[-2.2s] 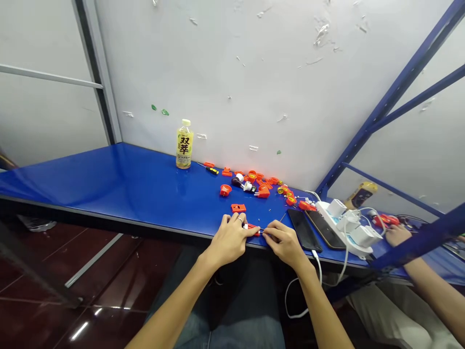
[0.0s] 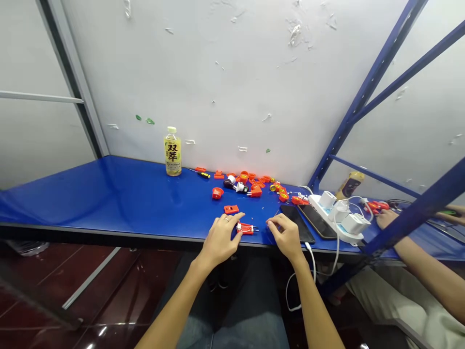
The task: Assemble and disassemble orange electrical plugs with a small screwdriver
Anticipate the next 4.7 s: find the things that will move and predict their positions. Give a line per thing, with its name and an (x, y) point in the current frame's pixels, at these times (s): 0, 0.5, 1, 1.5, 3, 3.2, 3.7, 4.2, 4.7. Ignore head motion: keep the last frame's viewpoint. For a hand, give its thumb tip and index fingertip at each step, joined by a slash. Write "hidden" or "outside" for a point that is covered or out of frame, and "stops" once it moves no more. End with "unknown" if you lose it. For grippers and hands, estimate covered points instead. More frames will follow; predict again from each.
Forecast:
flat orange plug cover: (231, 209) (231, 209) (241, 210) (250, 226) stops
left hand: (240, 231)/(246, 215) (228, 206)/(230, 206) (238, 209)/(239, 211) (246, 222)/(247, 226) stops
right hand: (269, 221)/(266, 225) (272, 220)/(269, 224) (275, 219)/(270, 223) (259, 238)/(257, 221) (258, 233)/(256, 226) (260, 233)/(257, 224) (258, 230)/(254, 224) (258, 231)/(253, 225) (267, 223)/(262, 214)

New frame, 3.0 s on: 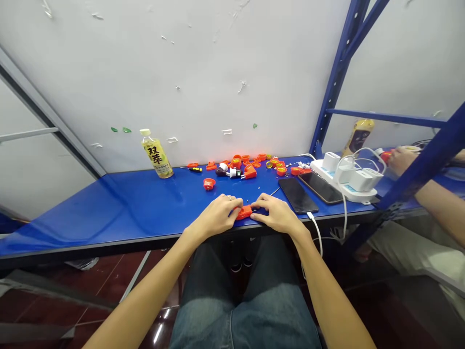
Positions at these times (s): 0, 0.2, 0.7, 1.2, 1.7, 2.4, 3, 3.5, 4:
small clear-handled screwdriver: (272, 195) (272, 195) (272, 195) (272, 195) (272, 195) (264, 201) stops
left hand: (240, 208)/(242, 213) (240, 208)/(242, 213) (239, 209)/(242, 213) (239, 210)/(241, 214) (238, 209)/(240, 212) (211, 198)/(214, 203) (191, 183)/(194, 184) (214, 181)/(203, 183) (254, 185)/(252, 184)
right hand: (251, 215)/(249, 209) (252, 215)/(249, 206) (251, 212)/(246, 206) (250, 213)/(246, 208) (256, 203)/(252, 196) (265, 195)/(260, 196) (272, 192)/(266, 193) stops

